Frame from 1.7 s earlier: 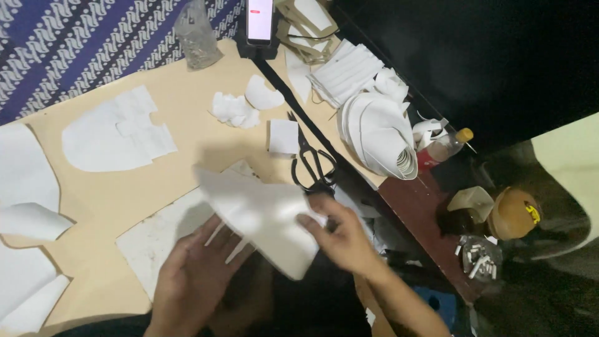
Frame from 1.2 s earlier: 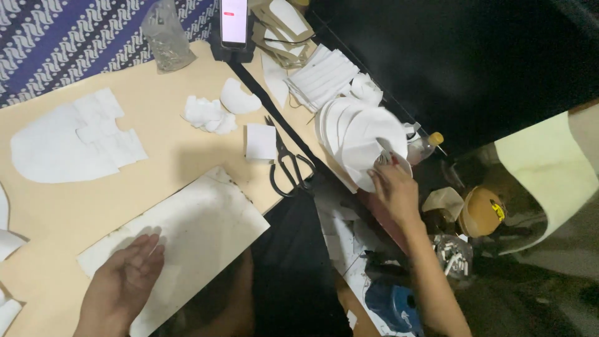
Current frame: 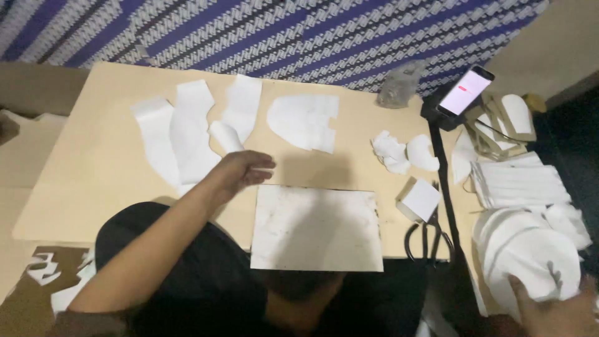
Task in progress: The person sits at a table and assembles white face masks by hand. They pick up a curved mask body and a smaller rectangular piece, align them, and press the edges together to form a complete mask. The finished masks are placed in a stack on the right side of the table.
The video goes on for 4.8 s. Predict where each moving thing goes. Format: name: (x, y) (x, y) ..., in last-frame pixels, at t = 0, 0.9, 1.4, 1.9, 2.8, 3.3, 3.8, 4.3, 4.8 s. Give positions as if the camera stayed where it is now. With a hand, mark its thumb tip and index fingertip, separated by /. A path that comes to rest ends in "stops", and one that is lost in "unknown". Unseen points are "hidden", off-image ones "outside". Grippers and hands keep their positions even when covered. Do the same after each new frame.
long white scalloped strip: (239, 112) (244, 108) (300, 209) (305, 211) (305, 211) (305, 211) (286, 214) (316, 223) (330, 249)
white U-shaped mask body: (299, 120) (299, 120) (299, 120) (286, 114) (403, 185) (415, 214) (467, 226) (471, 216) (415, 203)
left hand: (263, 158)/(271, 161) (226, 113)/(231, 110) (238, 176)/(250, 187) (316, 141)/(315, 136) (372, 160)/(384, 162) (381, 255)/(396, 262) (345, 244)/(353, 212) (350, 209)/(351, 203) (344, 242)/(367, 229)
right hand: (510, 278)/(581, 281) (396, 249)/(381, 240) (346, 222)/(347, 217) (351, 242)/(387, 214) (449, 202)/(374, 199) (410, 233)/(395, 219) (452, 249)/(451, 234) (464, 258)/(454, 243) (377, 240)/(407, 219)

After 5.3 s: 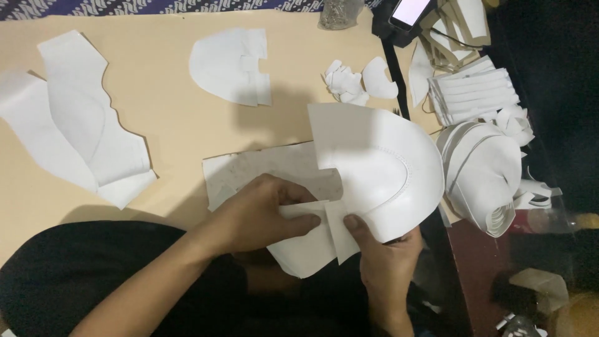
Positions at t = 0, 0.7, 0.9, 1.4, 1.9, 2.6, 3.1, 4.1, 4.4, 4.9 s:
long white scalloped strip: (299, 245) (300, 251) (302, 255) (306, 243) (307, 244) (301, 232) (296, 228) (328, 232) (312, 216) (278, 265)
white U-shaped mask body: (379, 173) (387, 176) (390, 178) (354, 178) (359, 173) (349, 180) (366, 174) (447, 210) (412, 227) (369, 261)
left hand: (314, 217)/(324, 221) (320, 228)/(335, 225) (331, 239)/(332, 235) (324, 203)/(317, 211) (326, 201)/(321, 209) (330, 206)/(328, 207) (321, 197)/(317, 208) (257, 161)/(266, 181) (283, 153)/(261, 198) (280, 210)/(277, 199)
right hand: (347, 215)/(379, 187) (346, 221)/(369, 204) (344, 224)/(370, 206) (342, 211)/(352, 182) (344, 236)/(362, 193) (332, 226)/(343, 187) (327, 234)/(338, 193) (457, 221)/(444, 185) (419, 235)/(430, 201) (403, 259)/(398, 223)

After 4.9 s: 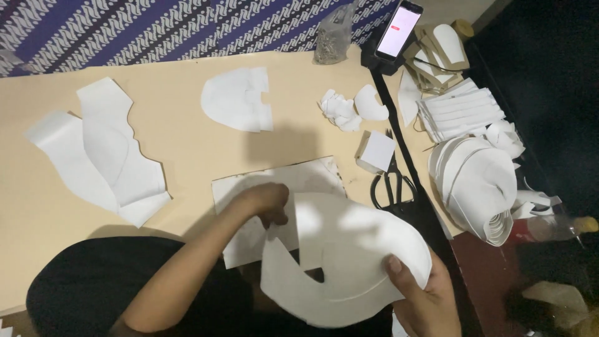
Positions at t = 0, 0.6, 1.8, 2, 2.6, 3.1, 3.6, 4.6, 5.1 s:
long white scalloped strip: (279, 271) (267, 180) (306, 168) (295, 142) (305, 155) (304, 160) (304, 159) (305, 159) (313, 163)
white U-shaped mask body: (358, 257) (329, 263) (335, 241) (325, 244) (315, 248) (314, 253) (311, 255) (306, 257) (301, 258)
left hand: (282, 224)/(279, 215) (251, 138)/(256, 130) (293, 168)/(302, 149) (287, 171)/(299, 143) (303, 202)/(327, 178) (302, 211)/(330, 179) (311, 219)/(329, 178) (296, 220)/(328, 184) (316, 230)/(328, 183)
right hand: (393, 259)/(389, 229) (325, 268)/(321, 255) (346, 212)/(338, 199) (335, 224)/(337, 214) (334, 223)/(335, 216) (334, 222)/(334, 215) (335, 221)/(333, 216) (353, 235)/(360, 234) (349, 238)/(358, 233)

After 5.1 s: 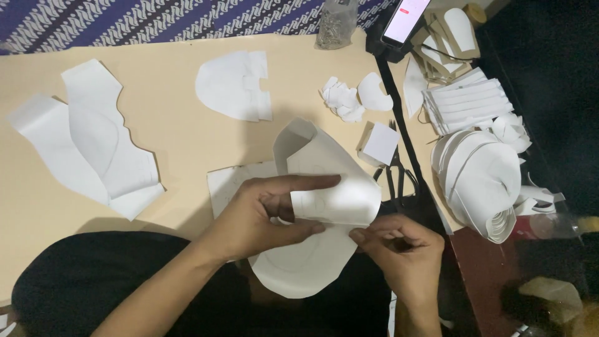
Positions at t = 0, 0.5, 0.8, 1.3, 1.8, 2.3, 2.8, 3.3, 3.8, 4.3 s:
long white scalloped strip: (318, 159) (335, 192) (345, 169) (341, 169) (346, 169) (347, 280) (315, 256) (335, 247) (354, 236) (545, 232)
white U-shaped mask body: (304, 260) (299, 262) (309, 232) (304, 234) (310, 219) (325, 165) (317, 159) (322, 141) (337, 170) (537, 168)
left hand: (321, 232)/(335, 182) (325, 217)/(331, 170) (318, 199)/(318, 181) (319, 192)/(315, 192) (311, 188)/(311, 196) (302, 218)/(319, 193) (296, 208)/(301, 158) (314, 181)/(323, 163) (365, 176)/(378, 167) (311, 190)/(328, 191)
right hand: (353, 237)/(364, 234) (335, 230)/(339, 204) (338, 196)/(346, 180) (321, 198)/(332, 190) (320, 226)/(334, 222) (364, 199)/(346, 196) (346, 209)/(341, 198) (366, 179)/(388, 146) (376, 222)/(390, 202) (565, 222)/(574, 211)

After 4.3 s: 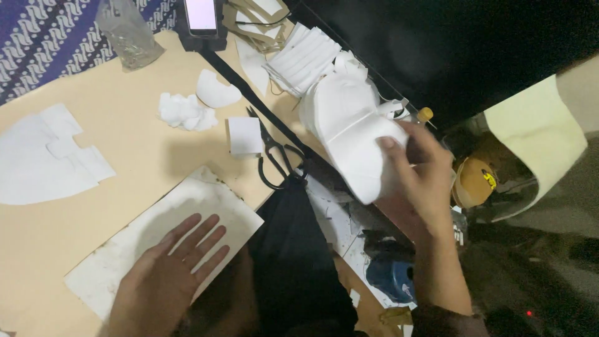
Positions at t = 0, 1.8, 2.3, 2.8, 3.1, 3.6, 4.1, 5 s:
long white scalloped strip: hidden (57, 252) (143, 243) (143, 243) (143, 243) (116, 251) (164, 249) (202, 286)
white U-shaped mask body: (42, 157) (42, 157) (32, 156) (41, 154) (16, 144) (273, 177) (277, 174) (200, 198)
left hand: (174, 234)/(201, 219) (102, 288)/(115, 261) (74, 182)/(69, 146) (74, 186)/(75, 152) (68, 168)/(42, 148) (206, 226)/(192, 211) (176, 233)/(173, 209) (155, 282)/(179, 273)
right hand: (385, 141)/(390, 126) (275, 206)/(275, 197) (284, 217)/(287, 194) (275, 226)/(273, 203) (273, 223)/(268, 212) (274, 211)/(279, 179) (272, 212)/(279, 177) (192, 254)/(206, 213)

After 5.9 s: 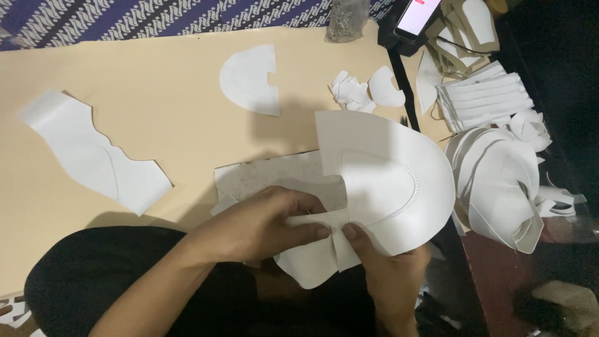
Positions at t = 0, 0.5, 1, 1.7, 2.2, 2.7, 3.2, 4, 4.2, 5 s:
long white scalloped strip: (307, 255) (307, 252) (306, 228) (306, 234) (304, 230) (288, 223) (281, 237) (250, 240) (264, 197) (316, 188)
white U-shaped mask body: (388, 183) (390, 180) (351, 164) (358, 164) (347, 169) (345, 168) (362, 197) (328, 294) (334, 282) (346, 265)
left hand: (326, 230)/(329, 232) (336, 214)/(321, 232) (323, 192)/(318, 196) (329, 191)/(327, 200) (336, 195)/(329, 187) (326, 184)/(324, 179) (314, 200)/(310, 207) (253, 182)/(256, 167) (271, 164)/(281, 165) (301, 172)/(301, 121)
right hand: (348, 226)/(368, 202) (343, 222)/(360, 204) (346, 198)/(349, 183) (344, 220)/(353, 185) (336, 221)/(341, 188) (332, 207)/(335, 181) (460, 230)/(389, 170) (320, 285)/(306, 274) (342, 252)/(332, 242) (359, 219)/(347, 209)

